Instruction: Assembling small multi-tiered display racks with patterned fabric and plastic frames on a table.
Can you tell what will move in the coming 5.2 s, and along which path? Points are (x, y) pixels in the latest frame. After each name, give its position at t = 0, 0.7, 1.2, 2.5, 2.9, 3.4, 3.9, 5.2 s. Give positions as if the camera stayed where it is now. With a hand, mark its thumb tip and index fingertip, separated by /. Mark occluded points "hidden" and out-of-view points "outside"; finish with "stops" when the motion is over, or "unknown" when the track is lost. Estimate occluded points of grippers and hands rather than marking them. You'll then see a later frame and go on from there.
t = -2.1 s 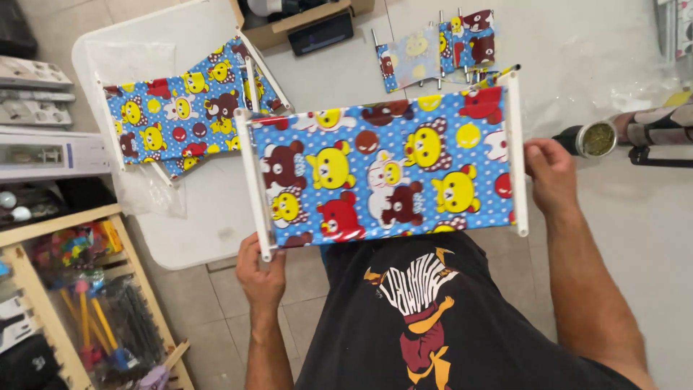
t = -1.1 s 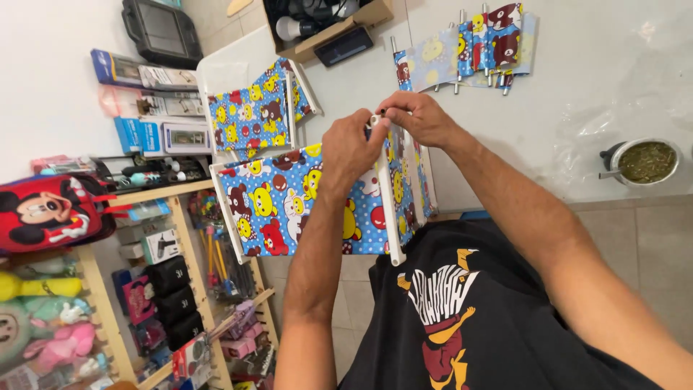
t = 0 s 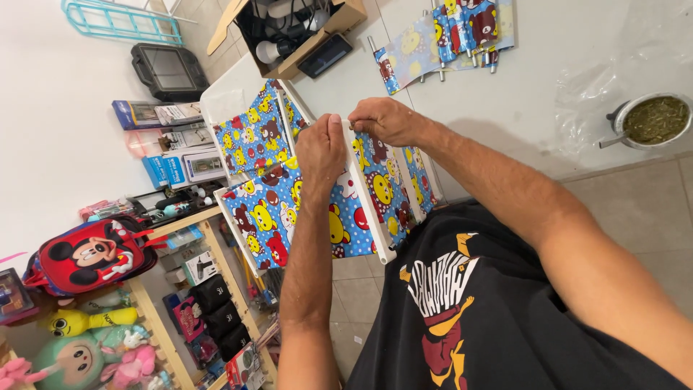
blue cartoon-print fabric rack with white plastic frame: (330, 198) (333, 199) (333, 198) (332, 195) (333, 195) (332, 193) (331, 193) (304, 210)
left hand: (331, 113)/(343, 131) (332, 111)/(344, 129) (331, 111)/(342, 129) (404, 256)/(394, 235) (401, 252)/(392, 232) (404, 255)/(394, 231) (403, 253)/(396, 232) (373, 130)/(352, 99)
right hand: (352, 122)/(349, 129) (352, 118)/(351, 129) (352, 119)/(351, 129) (401, 248)/(395, 243) (398, 247)/(394, 242) (398, 245)/(397, 241) (399, 244)/(403, 240) (409, 256)/(409, 232)

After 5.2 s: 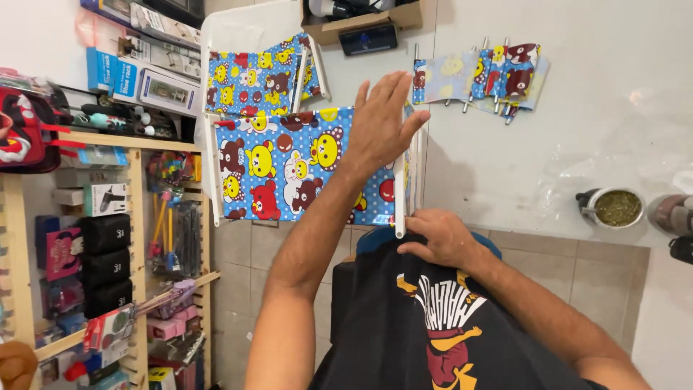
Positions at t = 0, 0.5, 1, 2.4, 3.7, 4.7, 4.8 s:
blue cartoon-print fabric rack with white plastic frame: (312, 166) (308, 166) (304, 164) (291, 179) (293, 192) stops
left hand: (430, 113)/(413, 79) (427, 108)/(421, 83) (433, 114)/(424, 66) (267, 274)/(273, 235) (200, 118)/(219, 111) (221, 105)/(254, 102) (224, 105)/(257, 102)
right hand: (397, 249)/(404, 227) (397, 235)/(403, 231) (394, 230)/(402, 221) (376, 184)/(407, 164) (415, 116)/(432, 94) (377, 92)/(357, 112) (374, 92)/(355, 110)

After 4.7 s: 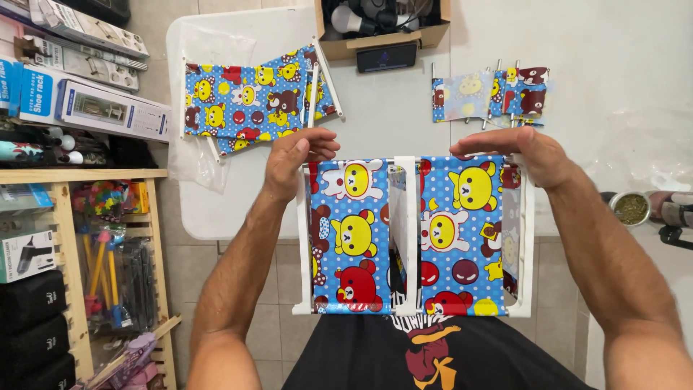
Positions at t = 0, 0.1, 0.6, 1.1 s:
blue cartoon-print fabric rack with white plastic frame: (412, 235) (413, 237) (408, 217) (405, 215)
left hand: (305, 143)/(331, 136) (306, 143)/(333, 136) (278, 264)/(284, 211) (282, 250)/(298, 213)
right hand: (523, 131)/(464, 146) (523, 131)/(464, 144) (564, 242)/(524, 199) (549, 239)/(494, 198)

